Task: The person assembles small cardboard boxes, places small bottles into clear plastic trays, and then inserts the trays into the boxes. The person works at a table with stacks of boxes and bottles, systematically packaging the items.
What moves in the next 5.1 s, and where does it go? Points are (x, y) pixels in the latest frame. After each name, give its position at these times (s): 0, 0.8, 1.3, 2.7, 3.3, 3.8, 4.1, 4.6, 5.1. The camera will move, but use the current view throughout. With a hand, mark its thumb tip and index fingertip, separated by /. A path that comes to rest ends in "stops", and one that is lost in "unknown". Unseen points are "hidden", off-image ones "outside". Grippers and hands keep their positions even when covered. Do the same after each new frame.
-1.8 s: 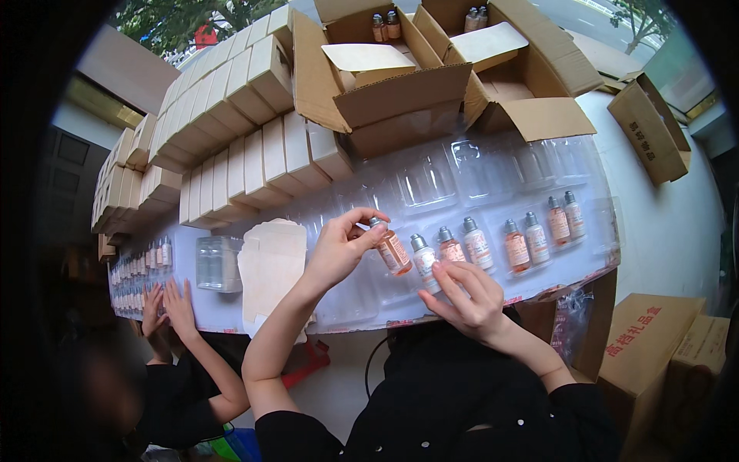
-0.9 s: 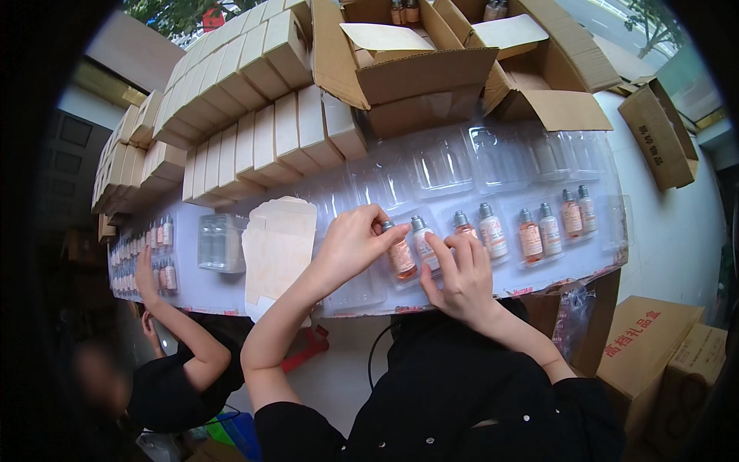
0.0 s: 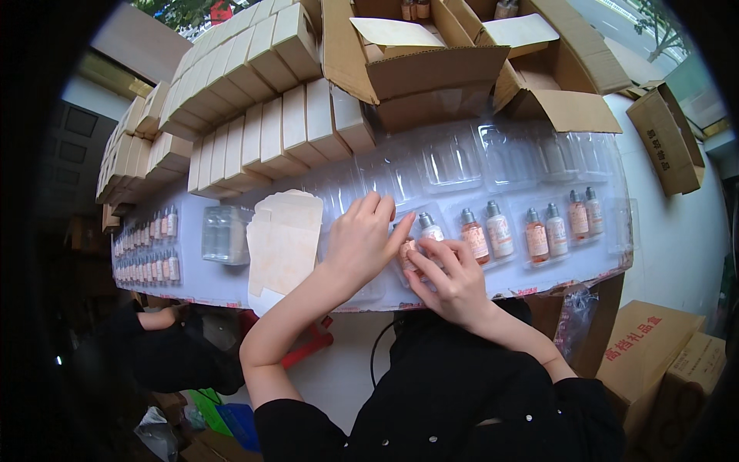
small orange bottle: (409, 9) (409, 9) hidden (495, 164) (493, 152) (492, 158) (490, 160) (495, 165) (493, 159)
small white bottle: (501, 9) (501, 9) (502, 14) (550, 164) (524, 151) (518, 152) (515, 152) (514, 153) (515, 160)
left hand: (414, 218)/(386, 221) outside (408, 11)/(403, 4) (483, 139)/(491, 134) (494, 127)/(485, 131) (505, 131)/(475, 135) (503, 130)/(475, 133) (494, 155)/(487, 144) (501, 117)/(493, 109)
right hand: (417, 272)/(419, 250) (540, 32)/(543, 26) (500, 15)/(503, 4) (549, 190)/(550, 150) (523, 166)/(534, 145) (515, 168)/(525, 149) (512, 169)/(523, 151) (512, 170)/(518, 150) (567, 148)/(565, 141)

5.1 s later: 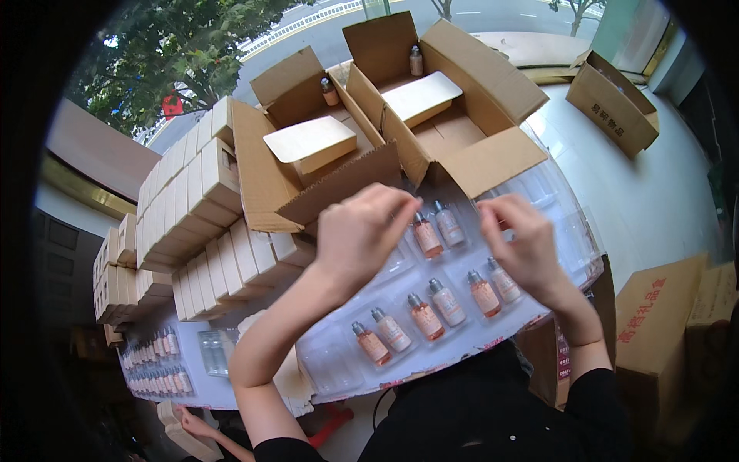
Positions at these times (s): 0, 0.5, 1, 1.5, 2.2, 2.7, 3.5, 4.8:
small orange bottle: (329, 92) (329, 92) (331, 90) (333, 88) (381, 244) (376, 256) (369, 249) (372, 249)
small white bottle: (416, 61) (416, 61) (416, 60) (416, 58) (456, 206) (429, 231) (402, 232) (387, 236)
left hand: (412, 207)/(404, 200) (306, 86)/(296, 86) (336, 87)/(324, 85) (319, 75)/(314, 73) (358, 220)/(362, 211) (353, 236)/(356, 228) (355, 228)/(349, 225) (376, 260)/(371, 247)
right hand: (487, 209)/(485, 201) (436, 60)/(446, 61) (419, 69)/(419, 59) (422, 50)/(424, 47) (463, 235)/(445, 186) (444, 237)/(424, 220) (403, 246)/(410, 218) (395, 256)/(392, 225)

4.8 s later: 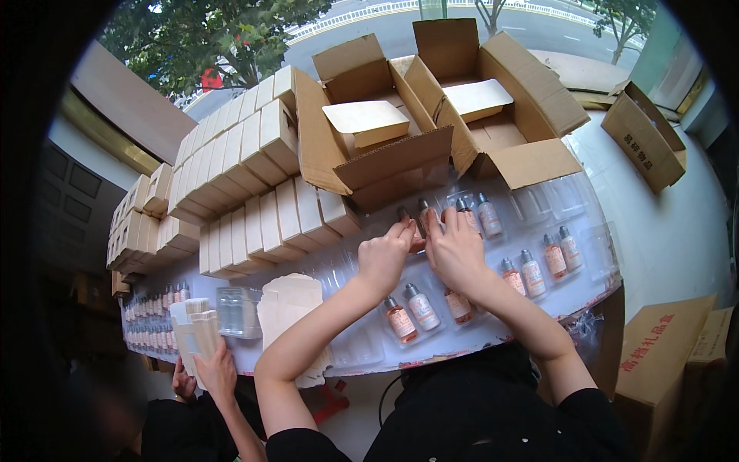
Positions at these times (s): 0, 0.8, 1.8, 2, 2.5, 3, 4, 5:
small cream packaging box: (366, 121) (366, 121) (374, 118) (373, 112) (416, 148) (387, 293) (390, 283) (390, 283)
small cream packaging box with window: (478, 99) (478, 99) (469, 99) (467, 94) (527, 87) (461, 263) stops
open brown cardboard carton: (372, 127) (375, 127) (372, 133) (372, 133) (372, 133) (372, 133) (397, 109) (420, 70)
open brown cardboard carton: (494, 109) (499, 109) (511, 105) (511, 105) (511, 105) (511, 105) (553, 72) (593, 81)
left hand: (415, 241)/(411, 229) (389, 185)/(376, 177) (366, 113)/(364, 116) (367, 109)/(362, 106) (338, 149)/(351, 139) (351, 264)/(351, 274) (429, 179)/(388, 136) (439, 112)/(435, 94)
right hand: (433, 240)/(435, 210) (538, 160)/(521, 138) (480, 95)/(487, 97) (482, 86)/(488, 94) (564, 68)/(554, 60) (486, 188)/(471, 180) (554, 129)/(558, 124) (596, 128)/(602, 122)

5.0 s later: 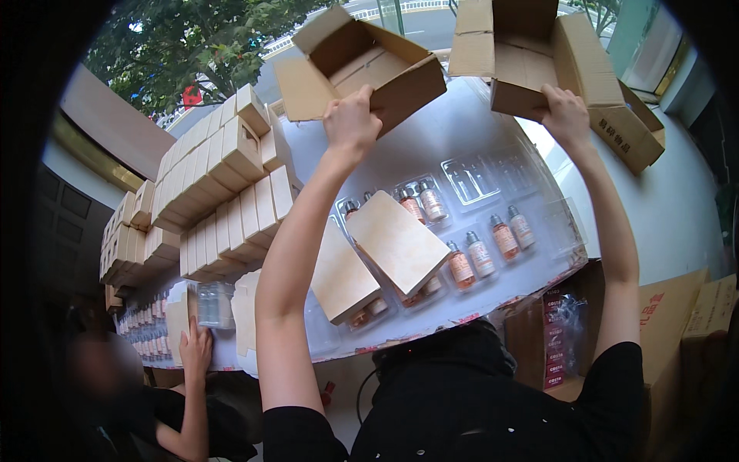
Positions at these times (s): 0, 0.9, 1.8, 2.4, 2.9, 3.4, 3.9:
open brown cardboard carton: (364, 75) (601, 115) (612, 335) (616, 338) (631, 302) (602, 173) (558, 147)
open brown cardboard carton: (531, 60) (709, 245) (568, 400) (565, 396) (612, 368) (649, 239) (591, 197)
left hand: (376, 112)/(371, 96) (624, 181)/(629, 163) (591, 356)/(589, 350) (594, 367)/(600, 367) (572, 347)/(586, 352) (460, 358)/(469, 353) (454, 356)/(464, 351)
right hand: (541, 106)/(547, 99) (689, 242)/(713, 207) (564, 393)/(571, 383) (572, 370)/(582, 372) (630, 341)/(629, 337) (632, 212)/(638, 206) (613, 218)/(615, 211)

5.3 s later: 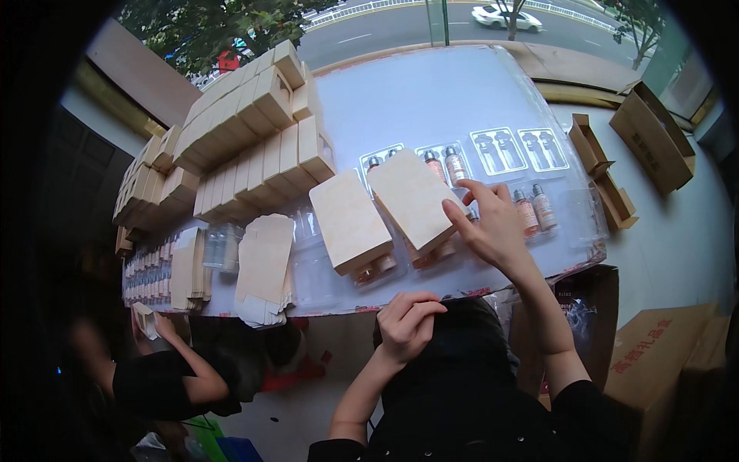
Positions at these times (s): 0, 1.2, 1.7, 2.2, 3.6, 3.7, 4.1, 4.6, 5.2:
small cream packaging box with window: (416, 200) (417, 314) (427, 316) (410, 301) (459, 316) (460, 314) (455, 314) (408, 304) (405, 309)
clear plastic tray with two bottles: (476, 222) (476, 222) (476, 222) (487, 235) (478, 255) (478, 255) (478, 255) (478, 255) (490, 270)
left hand: (431, 306)/(439, 307) (423, 364)/(429, 279) (447, 344)/(391, 306) (436, 319)/(368, 294) (455, 354)/(388, 305) (456, 355)/(390, 300) (459, 364)/(398, 283) (410, 337)/(360, 282) (402, 340)/(363, 290)
right hand: (447, 210)/(463, 185) (471, 310)/(456, 293) (501, 260)/(511, 240) (499, 263)/(512, 257) (517, 292)/(507, 271) (516, 289)/(508, 270) (513, 296)/(504, 279) (494, 298)/(496, 281) (489, 303)/(515, 279)

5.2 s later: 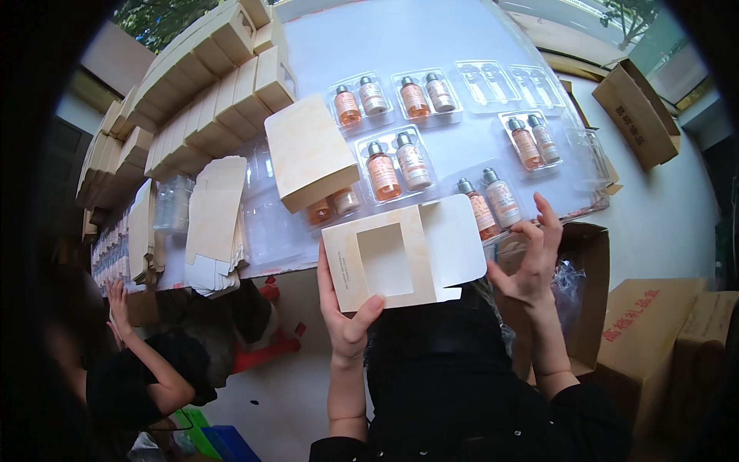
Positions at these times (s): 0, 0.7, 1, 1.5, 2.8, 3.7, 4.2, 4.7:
small cream packaging box with window: (382, 259) (391, 258) (391, 256) (417, 257) (442, 209) (436, 214) (434, 215) (432, 220)
clear plastic tray with two bottles: (490, 204) (530, 207) (506, 248) (459, 250) (425, 222) hidden hidden hidden
left hand: (380, 298)/(329, 238) (385, 296)/(342, 237) (387, 295)/(343, 234) (410, 301)/(371, 239) (420, 254)/(408, 232) (434, 233)/(416, 226) (427, 235)/(419, 229) (432, 245)/(425, 234)
right hand: (485, 252)/(517, 221) (511, 250)/(553, 196) (511, 300)/(534, 222) (495, 318)/(503, 238) (497, 210)/(502, 138) (462, 222)/(475, 208) (464, 226)/(476, 210) (469, 232)/(478, 220)

